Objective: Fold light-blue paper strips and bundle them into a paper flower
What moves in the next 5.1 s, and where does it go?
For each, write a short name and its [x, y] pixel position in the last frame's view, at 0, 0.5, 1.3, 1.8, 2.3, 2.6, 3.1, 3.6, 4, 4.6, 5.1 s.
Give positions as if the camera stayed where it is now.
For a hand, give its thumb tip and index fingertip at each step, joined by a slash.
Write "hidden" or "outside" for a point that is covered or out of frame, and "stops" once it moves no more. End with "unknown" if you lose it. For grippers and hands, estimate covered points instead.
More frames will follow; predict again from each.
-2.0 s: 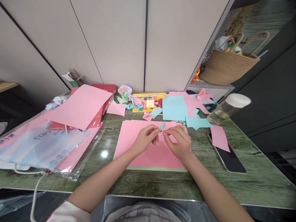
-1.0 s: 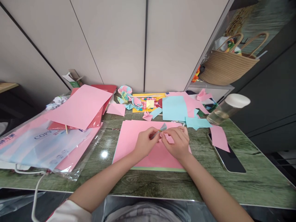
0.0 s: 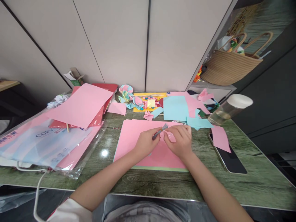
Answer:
bundle of folded blue and pink paper strips: [159, 133] [162, 129] [156, 139] [156, 138] [156, 138] [156, 138] [156, 140] [155, 143] [155, 142] [155, 146] [154, 147]
left hand: [158, 135]/[163, 128] [154, 138]/[159, 129] [161, 134]/[165, 134] [161, 132]/[165, 132] [162, 133]/[164, 128] [162, 133]/[164, 127] [161, 135]/[164, 130] [159, 138]/[161, 137] stops

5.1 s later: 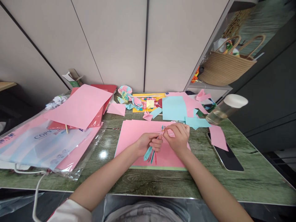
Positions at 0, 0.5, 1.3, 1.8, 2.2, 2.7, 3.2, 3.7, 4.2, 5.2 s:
bundle of folded blue and pink paper strips: [154, 147] [154, 147] [150, 131] [149, 131] [148, 133] [149, 135] [148, 134] [156, 132] [154, 128] [155, 151]
left hand: [161, 136]/[159, 138] [161, 138]/[159, 140] [161, 132]/[159, 134] [159, 129]/[157, 132] [157, 129]/[155, 131] [159, 130]/[156, 132] [157, 127]/[156, 130] [162, 135]/[157, 137] [160, 133]/[159, 133] [165, 140]/[162, 149]
right hand: [168, 130]/[167, 130] [173, 125]/[173, 126] [163, 132]/[161, 132] [163, 132]/[161, 129] [164, 134]/[164, 135] [169, 129]/[168, 131] [175, 128]/[172, 123] [173, 123]/[166, 119] [167, 127]/[160, 122] [166, 135]/[163, 131]

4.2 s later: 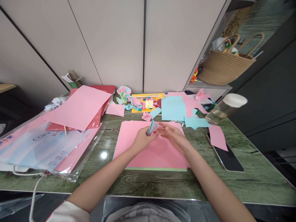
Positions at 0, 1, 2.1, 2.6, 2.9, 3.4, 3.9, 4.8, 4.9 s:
bundle of folded blue and pink paper strips: [152, 129] [153, 152] [151, 149] [151, 149] [152, 148] [161, 133] [160, 132] [146, 134] [146, 134]
left hand: [159, 134]/[158, 134] [163, 141]/[160, 149] [161, 136]/[157, 144] [161, 135]/[157, 143] [161, 134]/[156, 142] [160, 137]/[159, 142] [159, 134]/[158, 139] [151, 136]/[154, 136] [151, 135]/[153, 135]
right hand: [165, 127]/[159, 123] [164, 136]/[161, 131] [164, 133]/[163, 130] [164, 129]/[162, 130] [167, 128]/[164, 126] [165, 137]/[161, 129] [164, 138]/[164, 142] [165, 139]/[156, 130] [161, 140]/[153, 134]

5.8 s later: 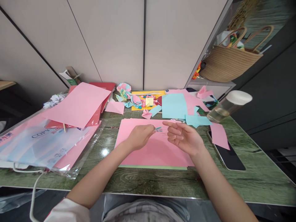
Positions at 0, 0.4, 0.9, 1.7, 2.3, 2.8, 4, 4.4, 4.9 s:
bundle of folded blue and pink paper strips: [156, 130] [153, 125] [154, 127] [153, 124] [152, 137] [157, 131] stops
left hand: [153, 131]/[152, 135] [152, 128]/[152, 132] [155, 130]/[154, 137] [153, 125]/[154, 132] [155, 127]/[154, 136] [155, 133]/[153, 136] [156, 130]/[154, 138] stops
right hand: [175, 124]/[164, 123] [160, 139]/[153, 134] [168, 128]/[170, 134] [160, 137]/[153, 127] [173, 141]/[173, 142] [172, 133]/[162, 125] [174, 130]/[175, 127] [168, 133]/[167, 134] [173, 128]/[170, 131]

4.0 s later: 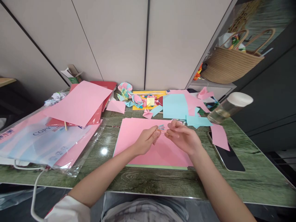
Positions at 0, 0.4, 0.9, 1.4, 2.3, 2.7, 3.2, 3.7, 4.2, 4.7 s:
bundle of folded blue and pink paper strips: [159, 129] [158, 127] [159, 129] [144, 133] [156, 129] [161, 138] [147, 134] [160, 133] [156, 128] [155, 128]
left hand: [158, 130]/[156, 138] [159, 130]/[157, 138] [158, 131]/[156, 138] [152, 134]/[154, 133] [158, 131]/[158, 139] [155, 136]/[154, 138] [153, 131]/[153, 131] [159, 133]/[156, 137] [158, 127]/[157, 135] [156, 127]/[156, 136]
right hand: [176, 130]/[177, 127] [170, 133]/[169, 134] [175, 128]/[172, 131] [163, 137]/[155, 129] [177, 133]/[172, 134] [167, 132]/[164, 133] [161, 137]/[155, 125] [165, 139]/[159, 123] [166, 137]/[161, 135] [166, 133]/[164, 133]

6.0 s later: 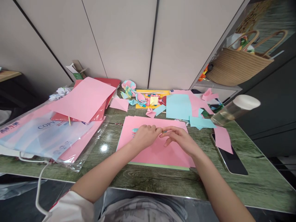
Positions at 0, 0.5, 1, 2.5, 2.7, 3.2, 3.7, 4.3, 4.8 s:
bundle of folded blue and pink paper strips: [148, 131] [157, 126] [164, 127] [157, 141] [156, 142] [161, 125] [148, 126] [148, 133] [145, 134]
left hand: [155, 133]/[157, 132] [157, 127]/[156, 130] [164, 128]/[160, 137] [163, 128]/[163, 138] [162, 127]/[161, 137] [161, 127]/[158, 134] [152, 129]/[155, 129] [155, 135]/[158, 134] [154, 132]/[155, 131]
right hand: [168, 133]/[162, 130] [164, 138]/[162, 123] [168, 130]/[169, 126] [171, 134]/[172, 136] [175, 136]/[176, 137] [175, 127]/[168, 126] [171, 131]/[164, 125] [167, 133]/[164, 134] [163, 137]/[161, 133]

